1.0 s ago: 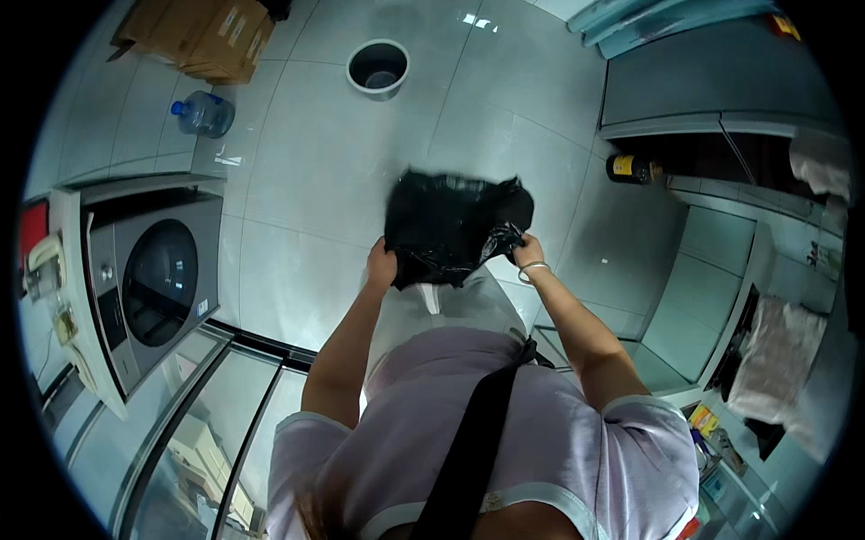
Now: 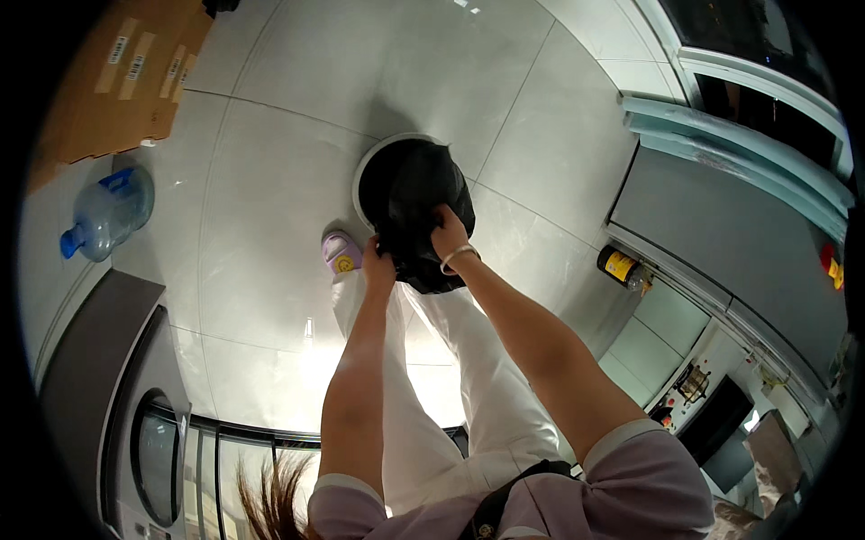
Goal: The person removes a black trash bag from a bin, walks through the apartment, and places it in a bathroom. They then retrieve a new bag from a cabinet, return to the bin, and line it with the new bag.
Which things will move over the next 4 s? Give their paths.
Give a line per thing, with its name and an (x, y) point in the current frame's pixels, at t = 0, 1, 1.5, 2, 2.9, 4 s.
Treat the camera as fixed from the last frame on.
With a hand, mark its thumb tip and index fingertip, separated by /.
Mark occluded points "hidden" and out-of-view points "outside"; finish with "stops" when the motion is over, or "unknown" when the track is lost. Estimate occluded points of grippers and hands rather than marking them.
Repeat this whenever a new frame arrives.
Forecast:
black trash bag: (427, 216) (418, 197) (409, 189) (415, 197) (416, 198) (407, 208)
gray plastic bin rim ring: (403, 186) (437, 199) (459, 226) (450, 266) (492, 255) (497, 256)
left hand: (388, 250)/(383, 234) (415, 227)/(408, 215) (439, 255)/(436, 235) (424, 287)/(424, 268) (403, 204)/(391, 183) (415, 279)/(406, 276)
right hand: (436, 226)/(433, 210) (420, 183)/(413, 176) (445, 209)/(438, 183) (507, 253)/(508, 224) (450, 195)/(447, 186) (454, 209)/(455, 211)

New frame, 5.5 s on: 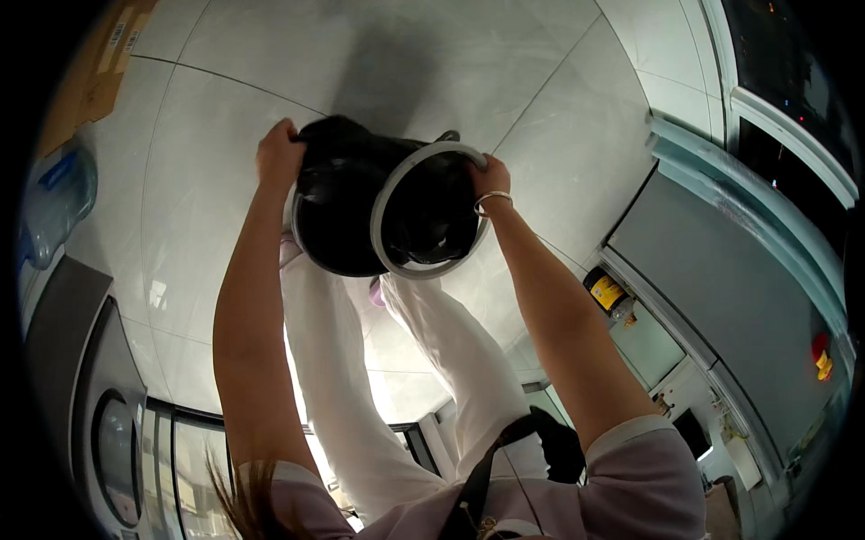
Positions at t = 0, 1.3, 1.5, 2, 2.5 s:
black trash bag: (378, 186) (367, 218) stops
gray plastic bin rim ring: (432, 211) (410, 244) (438, 272) (398, 242) (366, 224)
left hand: (299, 141)/(291, 139) (316, 294)/(318, 283) (283, 289)/(284, 282) (331, 292)/(335, 268) (305, 262)/(288, 244)
right hand: (468, 164)/(473, 163) (437, 249)/(436, 253) (456, 242)/(453, 242) (438, 236)/(441, 239) (433, 226)/(442, 213)

